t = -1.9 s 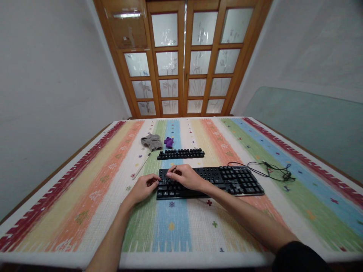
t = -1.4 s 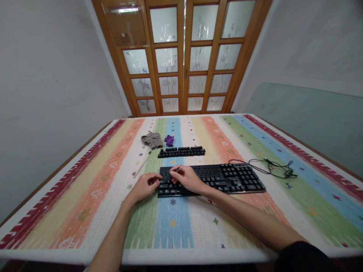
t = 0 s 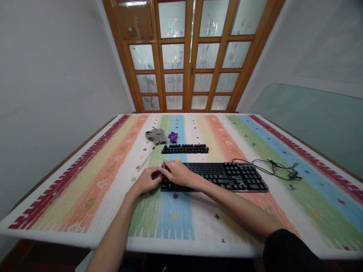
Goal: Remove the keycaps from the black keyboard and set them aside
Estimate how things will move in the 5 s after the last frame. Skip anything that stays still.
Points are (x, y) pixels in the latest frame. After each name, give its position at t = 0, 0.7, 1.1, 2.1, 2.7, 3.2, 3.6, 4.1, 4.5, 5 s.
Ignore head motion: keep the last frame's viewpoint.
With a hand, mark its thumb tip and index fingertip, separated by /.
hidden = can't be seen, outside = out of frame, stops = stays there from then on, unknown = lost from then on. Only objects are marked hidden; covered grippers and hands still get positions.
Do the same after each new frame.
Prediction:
wire keycap puller: (164, 165) (166, 154) (175, 154) (172, 166) (175, 158) (179, 155) stops
wide black keycap: hidden (164, 171) (161, 167) (163, 157) stops
left hand: (162, 178)/(163, 178) (166, 176)/(165, 174) (161, 169)/(160, 167) (162, 159)/(162, 157) stops
right hand: (159, 170)/(162, 172) (162, 156)/(164, 162) (171, 155)/(172, 161) (168, 169)/(169, 172) (171, 157)/(171, 165) (175, 154)/(175, 160) (176, 155)/(177, 161) stops

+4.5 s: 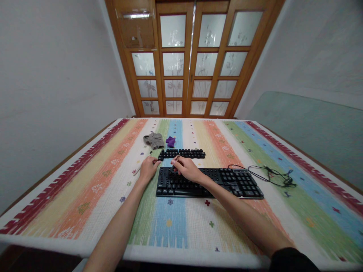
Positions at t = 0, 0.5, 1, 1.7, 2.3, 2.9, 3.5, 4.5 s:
wire keycap puller: (176, 161) (176, 161) (179, 159) (182, 160) (180, 168) (173, 165) stops
small black keycap: (175, 169) (174, 170) (175, 166) (174, 171) (163, 162) (164, 159) hidden hidden
left hand: (159, 161)/(158, 163) (160, 162)/(158, 163) (170, 168)/(170, 162) (174, 176)/(173, 172) (164, 164)/(163, 163) (166, 161)/(167, 161) stops
right hand: (171, 162)/(173, 167) (171, 163)/(173, 168) (176, 160)/(174, 164) (179, 161)/(179, 169) (176, 170)/(177, 177) (168, 168)/(169, 172) stops

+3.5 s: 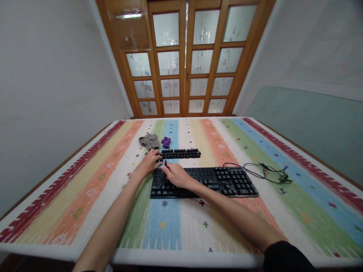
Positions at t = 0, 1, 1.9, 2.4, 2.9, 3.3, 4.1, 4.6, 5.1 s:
wire keycap puller: (166, 165) (166, 165) (172, 161) (174, 160) (176, 160) stops
left hand: (160, 161)/(162, 161) (160, 161)/(162, 161) (155, 162)/(156, 158) (158, 163)/(157, 157) (159, 162)/(158, 156) (156, 161)/(155, 156) (156, 162)/(152, 163) (156, 159)/(154, 160) (168, 175)/(168, 161)
right hand: (161, 167)/(162, 173) (162, 169)/(163, 173) (168, 161)/(168, 169) (170, 160)/(170, 166) (173, 160)/(172, 166) (173, 161)/(172, 167) (173, 162)/(173, 168) (174, 161)/(173, 167) (174, 160)/(171, 164)

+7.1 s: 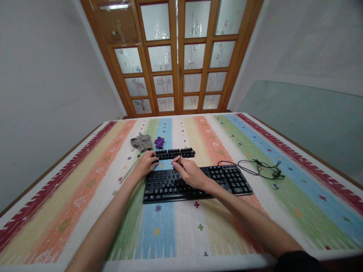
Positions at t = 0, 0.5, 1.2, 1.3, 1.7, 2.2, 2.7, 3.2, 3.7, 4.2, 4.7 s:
wire keycap puller: (177, 162) (176, 163) (174, 171) (173, 173) (163, 176) (167, 164) (171, 163) (174, 163) (176, 161) stops
small black keycap: hidden hidden hidden hidden hidden (164, 176) (165, 173) (168, 173) (166, 174) (164, 172) (159, 164)
left hand: (157, 163)/(159, 162) (156, 163)/(158, 160) (152, 164)/(153, 159) (152, 167)/(153, 163) (157, 176)/(159, 175) (157, 178)/(160, 178) (165, 184)/(165, 172) (164, 184)/(164, 174) (167, 178)/(166, 173) (166, 176)/(163, 171) (159, 166)/(163, 165)
right hand: (173, 163)/(173, 169) (171, 166)/(171, 172) (169, 175)/(169, 181) (167, 176)/(168, 182) (159, 181)/(160, 184) (163, 165)/(165, 173) (166, 166)/(167, 175) (170, 166)/(170, 175) (171, 164)/(171, 171) stops

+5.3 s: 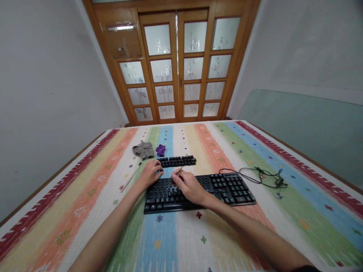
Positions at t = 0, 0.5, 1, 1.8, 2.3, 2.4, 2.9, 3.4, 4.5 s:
wire keycap puller: (179, 173) (178, 174) (180, 179) (176, 169) (183, 172) (183, 172) (184, 176) (185, 179) (179, 168)
small black keycap: hidden hidden hidden (176, 182) (178, 182) (178, 182) (165, 173) (165, 169) hidden
left hand: (162, 172)/(162, 172) (161, 170)/(162, 168) (161, 178)/(161, 178) (164, 187)/(166, 183) (172, 196)/(172, 179) (171, 194)/(171, 182) (165, 175)/(165, 174) (166, 171)/(167, 171) (166, 169)/(167, 170)
right hand: (172, 175)/(173, 183) (172, 178)/(175, 186) (174, 183)/(174, 188) (172, 170)/(173, 179) (179, 175)/(176, 181) (179, 175)/(177, 183) (179, 179)/(180, 186) (180, 182)/(179, 188) (175, 169)/(176, 178)

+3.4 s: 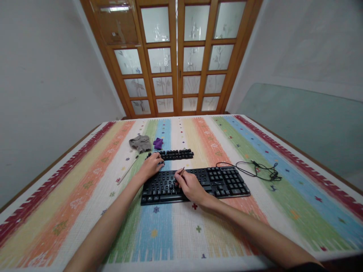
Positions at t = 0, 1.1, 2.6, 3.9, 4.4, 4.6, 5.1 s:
wire keycap puller: (181, 172) (176, 162) (182, 161) (185, 165) (184, 170) (178, 178) (177, 163)
small black keycap: hidden (175, 175) (180, 169) (167, 163) (164, 160) stops
left hand: (163, 164)/(164, 164) (163, 163)/(165, 163) (160, 166)/(168, 158) (165, 165)/(167, 164) (164, 162)/(166, 161) stops
right hand: (176, 176)/(175, 181) (172, 163)/(173, 171) (179, 162)/(178, 167) (181, 167)/(181, 174) (178, 173)/(179, 180) (174, 181)/(174, 184) (172, 165)/(174, 174)

